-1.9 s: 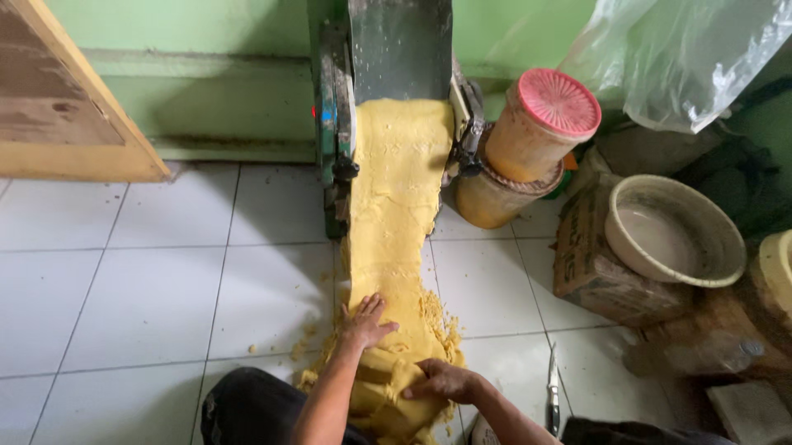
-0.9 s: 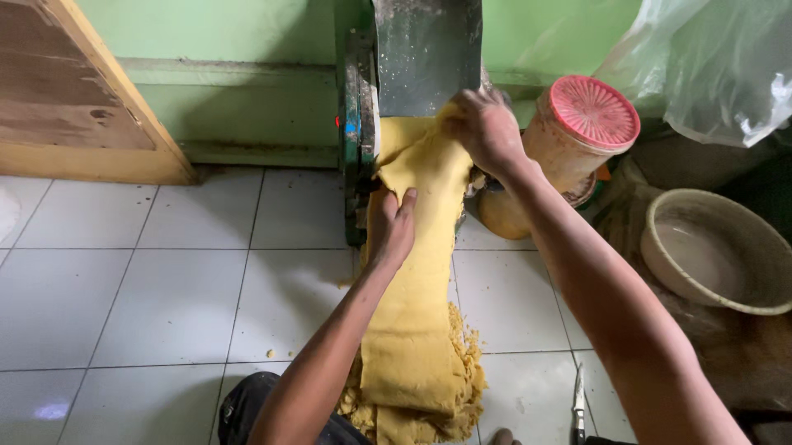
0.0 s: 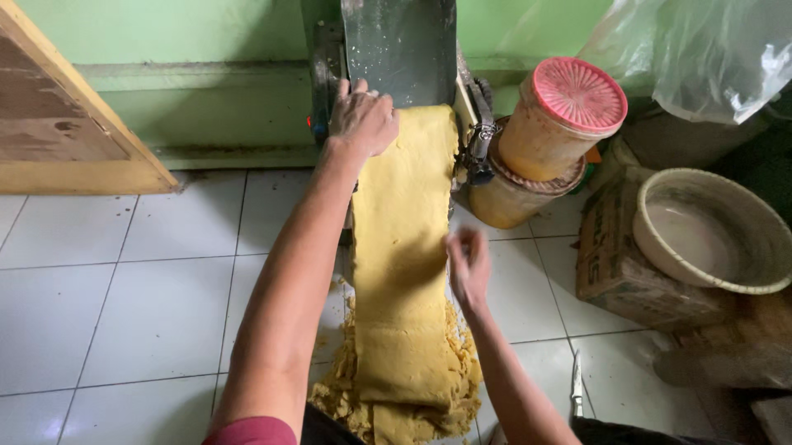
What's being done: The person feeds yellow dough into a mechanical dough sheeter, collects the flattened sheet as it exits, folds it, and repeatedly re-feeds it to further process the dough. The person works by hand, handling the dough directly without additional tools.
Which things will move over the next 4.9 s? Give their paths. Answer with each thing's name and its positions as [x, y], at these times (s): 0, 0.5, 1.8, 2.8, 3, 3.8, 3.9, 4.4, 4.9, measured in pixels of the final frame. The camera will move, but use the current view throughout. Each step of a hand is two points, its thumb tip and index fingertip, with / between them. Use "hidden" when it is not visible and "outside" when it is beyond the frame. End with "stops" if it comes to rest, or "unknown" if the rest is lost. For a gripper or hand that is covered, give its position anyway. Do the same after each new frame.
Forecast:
long yellow dough sheet: [402, 241] [404, 242] [428, 231] [427, 222] [421, 226] [415, 228] [423, 234] [400, 274] [402, 260]
left hand: [390, 104]/[380, 109] [363, 302]/[342, 291] [374, 309]/[369, 304] [385, 304]/[388, 304] [386, 315]/[389, 318] [377, 326]/[373, 332] [373, 327]/[372, 332] [378, 367]/[366, 352] [392, 301]/[393, 283]
right hand: [448, 232]/[454, 224] [428, 303]/[418, 300] [466, 318]/[436, 332] [432, 318]/[422, 306] [435, 289]/[426, 281] [423, 333]/[431, 308] [410, 353]/[412, 324] [412, 410]/[415, 407] [436, 384]/[445, 343]

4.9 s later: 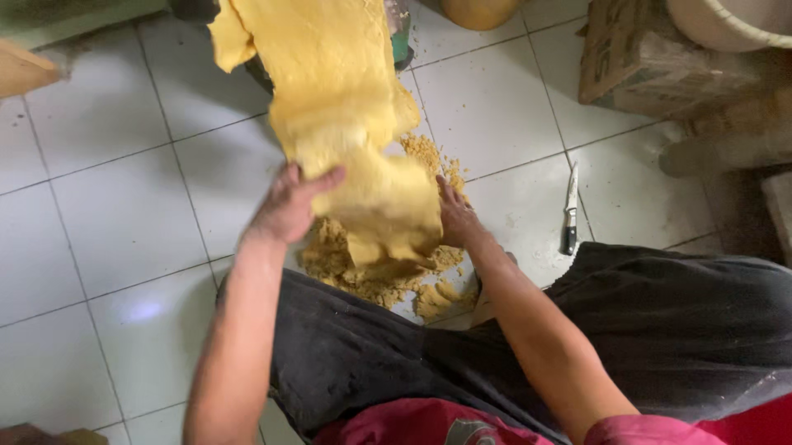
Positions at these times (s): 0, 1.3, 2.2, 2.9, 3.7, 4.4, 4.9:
long yellow dough sheet: [346, 111] [337, 29] [295, 10] stops
handful of crumbly yellow dough: hidden [403, 230] [405, 241] [380, 208] outside outside outside
left hand: [341, 174]/[343, 145] [364, 177]/[349, 156] [429, 253]/[387, 227] [381, 211]/[375, 170] outside outside outside
right hand: [425, 238]/[430, 195] [415, 230]/[414, 190] [394, 239]/[398, 218] [397, 201]/[386, 165] outside outside outside

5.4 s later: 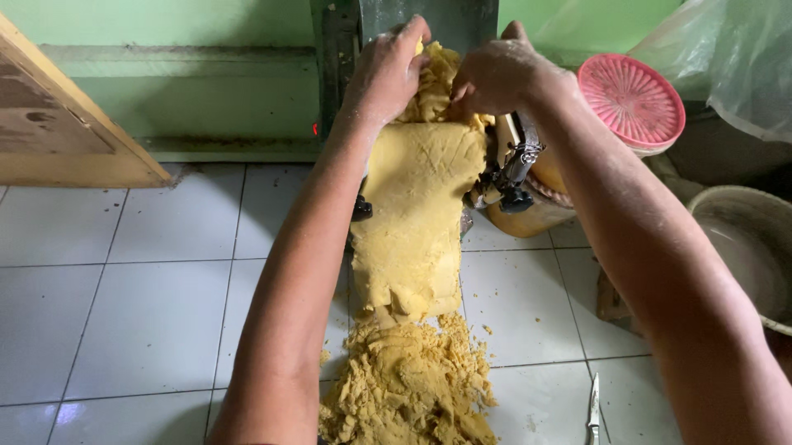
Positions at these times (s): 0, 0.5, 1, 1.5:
left hand: [418, 58]/[418, 36] [409, 43]/[411, 29] [416, 42]/[412, 36] [420, 55]/[420, 39]
right hand: [458, 101]/[453, 96] [430, 82]/[444, 44] [455, 68]/[449, 45] [446, 75]/[438, 71]

